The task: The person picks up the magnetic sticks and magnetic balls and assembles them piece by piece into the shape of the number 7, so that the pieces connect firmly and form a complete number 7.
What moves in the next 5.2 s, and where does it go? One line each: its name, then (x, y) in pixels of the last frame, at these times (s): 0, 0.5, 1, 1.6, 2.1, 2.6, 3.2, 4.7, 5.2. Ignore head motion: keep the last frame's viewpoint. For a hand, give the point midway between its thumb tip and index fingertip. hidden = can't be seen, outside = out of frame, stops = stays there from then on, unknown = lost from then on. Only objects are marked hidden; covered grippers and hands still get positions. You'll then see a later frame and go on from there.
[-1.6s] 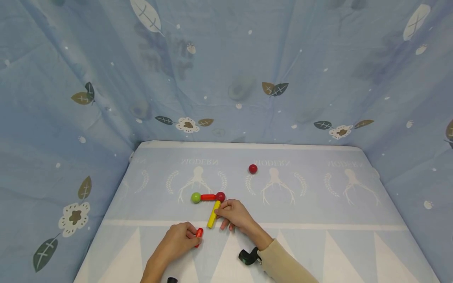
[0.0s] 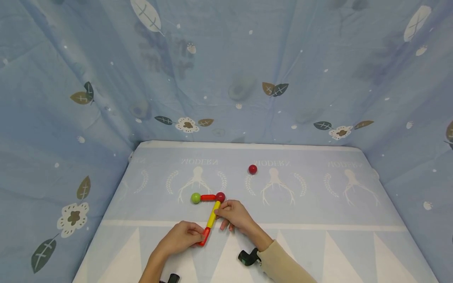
red magnetic ball: (253, 169) (253, 169) (253, 169) (253, 169) (253, 169) (253, 169) (255, 169) (211, 202) (199, 225)
left hand: (203, 238) (204, 237) (201, 232) (212, 182) (232, 166) (241, 164) (254, 169) (211, 203) (197, 226)

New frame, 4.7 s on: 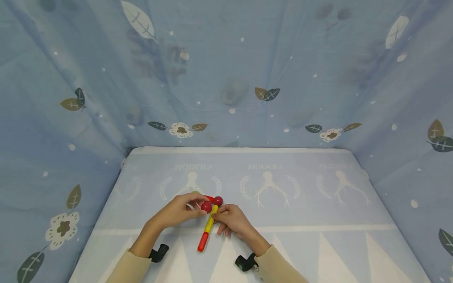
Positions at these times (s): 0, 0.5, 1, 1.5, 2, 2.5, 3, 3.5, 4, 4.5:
red magnetic stick: (203, 241) (203, 241) (203, 241) (203, 241) (203, 241) (203, 241) (203, 241) (208, 240) (226, 227) (239, 213)
red magnetic ball: (206, 207) (194, 231) (193, 256) (197, 257) (197, 258) (197, 258) (197, 258) (203, 256) (222, 242) (237, 226)
yellow magnetic stick: (211, 219) (211, 218) (211, 218) (211, 218) (211, 218) (211, 218) (211, 218) (215, 217) (231, 205) (241, 193)
green magnetic ball: (195, 193) (195, 193) (195, 193) (195, 193) (195, 193) (193, 197) (194, 195) (197, 196) (212, 188) (220, 179)
red magnetic stick: (210, 199) (210, 199) (210, 199) (210, 199) (210, 199) (210, 199) (210, 199) (209, 198) (224, 188) (232, 179)
red magnetic ball: (218, 201) (218, 201) (218, 201) (218, 201) (218, 201) (218, 201) (218, 201) (221, 200) (235, 188) (243, 178)
left hand: (206, 208) (193, 232) (191, 258) (193, 259) (192, 246) (194, 198) (196, 197) (198, 196) (212, 188) (222, 180)

